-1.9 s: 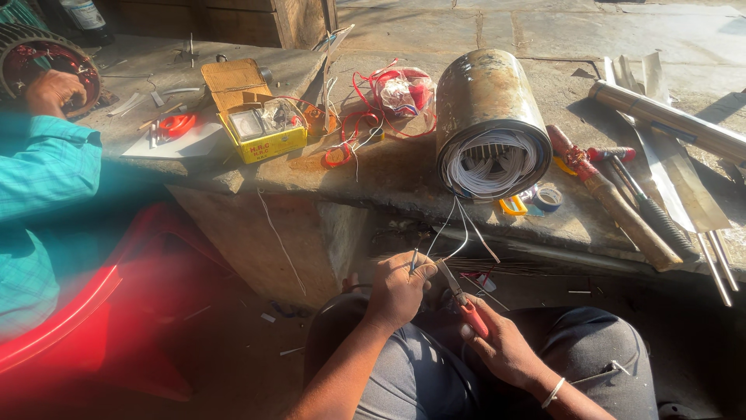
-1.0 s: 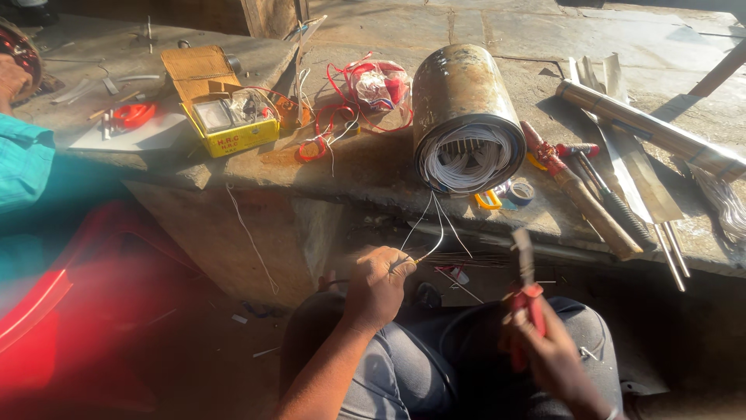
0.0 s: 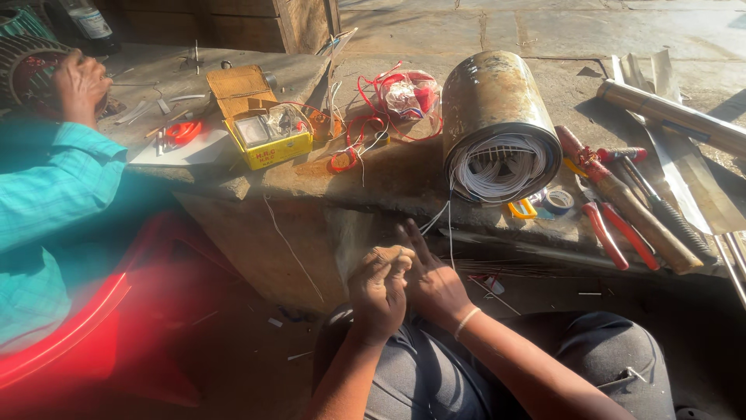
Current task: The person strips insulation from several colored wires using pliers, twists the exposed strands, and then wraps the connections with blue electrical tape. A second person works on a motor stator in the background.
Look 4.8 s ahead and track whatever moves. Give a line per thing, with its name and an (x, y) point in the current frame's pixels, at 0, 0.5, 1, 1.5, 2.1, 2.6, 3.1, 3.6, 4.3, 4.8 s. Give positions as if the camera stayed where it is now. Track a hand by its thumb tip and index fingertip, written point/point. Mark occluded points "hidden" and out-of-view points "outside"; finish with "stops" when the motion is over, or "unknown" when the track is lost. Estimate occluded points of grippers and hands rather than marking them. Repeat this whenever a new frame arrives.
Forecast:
bundle of white lead wires and cable ends: (420, 240) (420, 254) (436, 242) (436, 249) (439, 244) (431, 244) (435, 249) (441, 246) stops
left hand: (404, 257)/(409, 253) (392, 246)/(400, 238) (424, 210)/(426, 204) (426, 209)/(425, 210) (432, 216)/(427, 210) (421, 214)/(419, 206) (429, 216)/(431, 213) (428, 214)/(427, 208) (430, 217)/(430, 213) (429, 224)/(435, 214)
right hand: (406, 278)/(403, 232) (477, 251)/(454, 235) (442, 209)/(438, 200) (438, 216)/(434, 208) (440, 208)/(435, 207) (440, 222)/(434, 208) (442, 231)/(441, 218) (447, 209)/(442, 199) (447, 230)/(442, 209) (443, 208)/(442, 205)

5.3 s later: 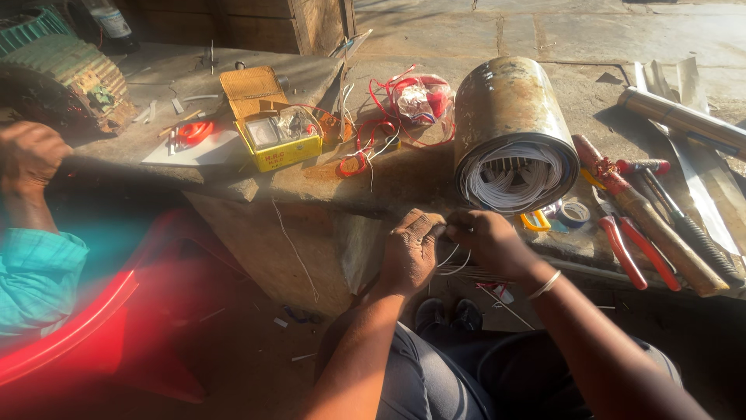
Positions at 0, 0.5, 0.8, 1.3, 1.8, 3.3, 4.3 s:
bundle of white lead wires and cable ends: (449, 253) (445, 258) (455, 253) (448, 256) (457, 249) (444, 256) (451, 238)
left hand: (439, 225)/(443, 221) (436, 223)/(441, 220) (438, 226)/(441, 222) (435, 221)/(439, 212) (441, 225)/(444, 222) (433, 230)/(436, 229) (445, 252)/(449, 246)
right hand: (453, 236)/(444, 228) (451, 230)/(449, 223) (455, 222)/(451, 210) (456, 226)/(447, 215) (456, 233)/(447, 222) (445, 229)/(446, 216) (587, 264)/(621, 215)

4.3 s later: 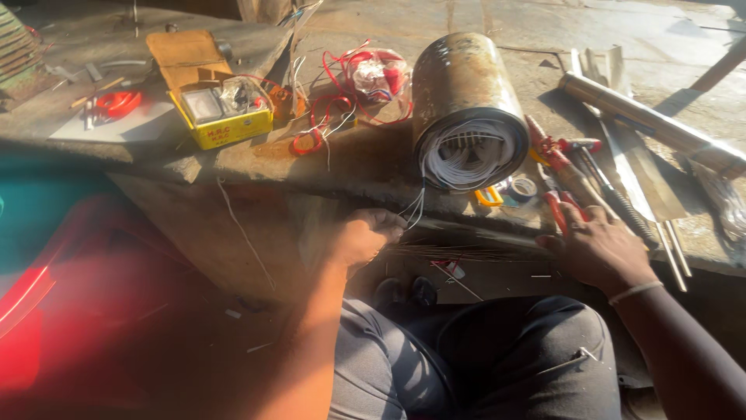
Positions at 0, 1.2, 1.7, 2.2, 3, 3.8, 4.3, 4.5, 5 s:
red-handled pliers: (563, 210) (423, 282) (420, 282) (418, 278) (438, 279) (420, 270) (461, 268) (447, 278) (438, 290)
left hand: (403, 231)/(407, 225) (384, 238)/(383, 231) (387, 235)/(387, 227) (392, 228)/(391, 220) (391, 234)/(393, 228) (389, 223)/(384, 226) (402, 234)/(406, 227) (396, 227)/(392, 221) (386, 231)/(386, 225)
right hand: (532, 237)/(561, 191) (424, 298)/(415, 302) (416, 298)/(410, 300) (411, 295)/(406, 299) (439, 304)/(430, 292) (414, 291)/(415, 276) (455, 277)/(472, 294) (447, 295)/(439, 293) (436, 315)/(430, 291)

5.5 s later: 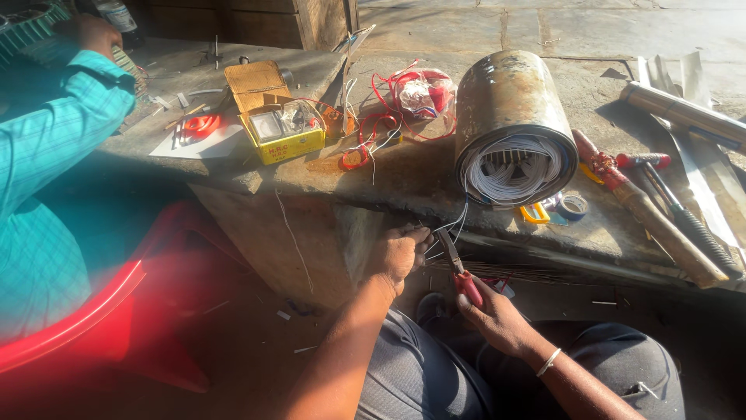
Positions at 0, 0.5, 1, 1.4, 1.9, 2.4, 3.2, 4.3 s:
red-handled pliers: (463, 280) (485, 282) (480, 284) (461, 280) (481, 279) (481, 281) (470, 275) (466, 284)
left hand: (425, 230)/(428, 233) (439, 238)/(438, 234) (429, 238)/(430, 234) (427, 227)/(431, 230) (435, 240)/(431, 240) (428, 231)/(427, 229) (435, 234)/(431, 230) (431, 248)/(428, 249)
right hand: (460, 299)/(460, 277) (480, 296)/(475, 302) (478, 300)/(474, 301) (459, 300)/(456, 282) (475, 295)/(479, 302) (478, 302)/(471, 291) (468, 298)/(465, 276) (464, 307)/(469, 282)

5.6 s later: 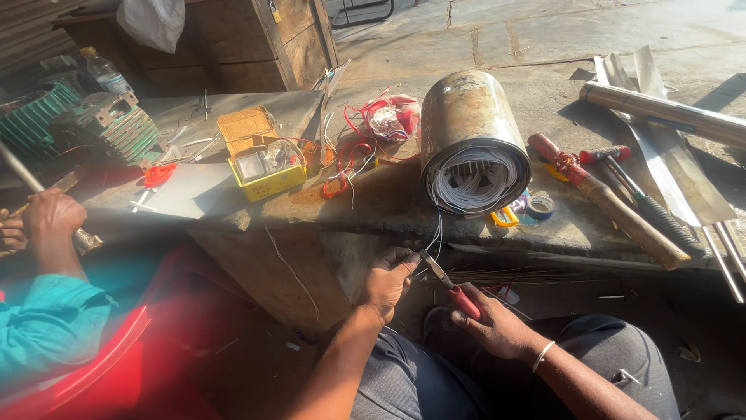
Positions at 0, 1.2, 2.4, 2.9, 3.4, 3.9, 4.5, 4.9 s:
left hand: (418, 253)/(416, 255) (417, 260)/(418, 267) (413, 266)/(413, 264) (408, 260)/(409, 265) (413, 263)/(411, 263) (410, 267)/(406, 269) (405, 267)/(407, 263) (420, 266)/(417, 263)
right hand: (453, 316)/(456, 289) (450, 317)/(457, 286) (455, 316)/(456, 294) (443, 316)/(459, 282) (448, 316)/(447, 294) (447, 317)/(452, 291) (450, 317)/(450, 296) (475, 319)/(468, 294)

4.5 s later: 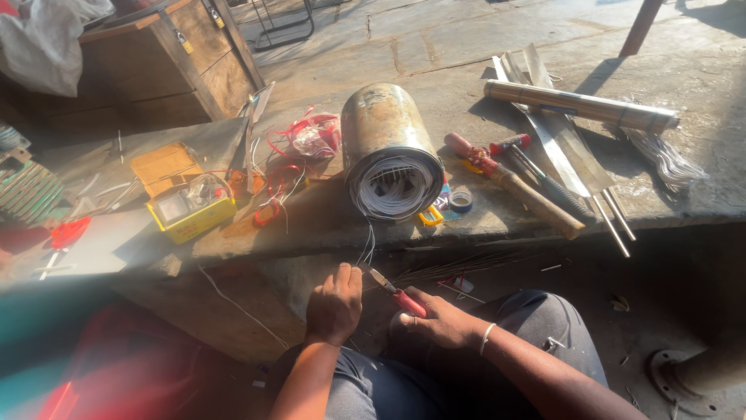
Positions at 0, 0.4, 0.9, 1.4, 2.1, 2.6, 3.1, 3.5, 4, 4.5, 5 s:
red-handled pliers: (402, 299) (420, 292) (440, 284) (440, 288) (456, 260) (389, 229) (381, 239) (435, 227) (435, 230) (394, 232) (394, 235)
bundle of white lead wires and cable ends: (365, 254) (370, 257) (379, 250) (380, 248) (385, 251) (384, 254) (384, 255) (388, 249) stops
left hand: (353, 280)/(354, 276) (366, 276)/(363, 274) (375, 275)/(372, 271) (375, 267)/(376, 271) (387, 269)/(384, 269) (394, 272)/(396, 275) (394, 270)/(394, 277) (394, 270)/(390, 273) (393, 271)/(389, 270) (394, 273)/(393, 274) (395, 271)/(395, 274)
right hand: (404, 319)/(403, 298) (428, 317)/(420, 293) (442, 291)/(460, 304) (445, 294)/(454, 306) (479, 278)/(445, 244) (399, 225)/(369, 223) (399, 230)/(366, 234) (457, 225)/(439, 219) (454, 227)/(413, 210) (404, 220)/(371, 225) (405, 222)/(377, 228)

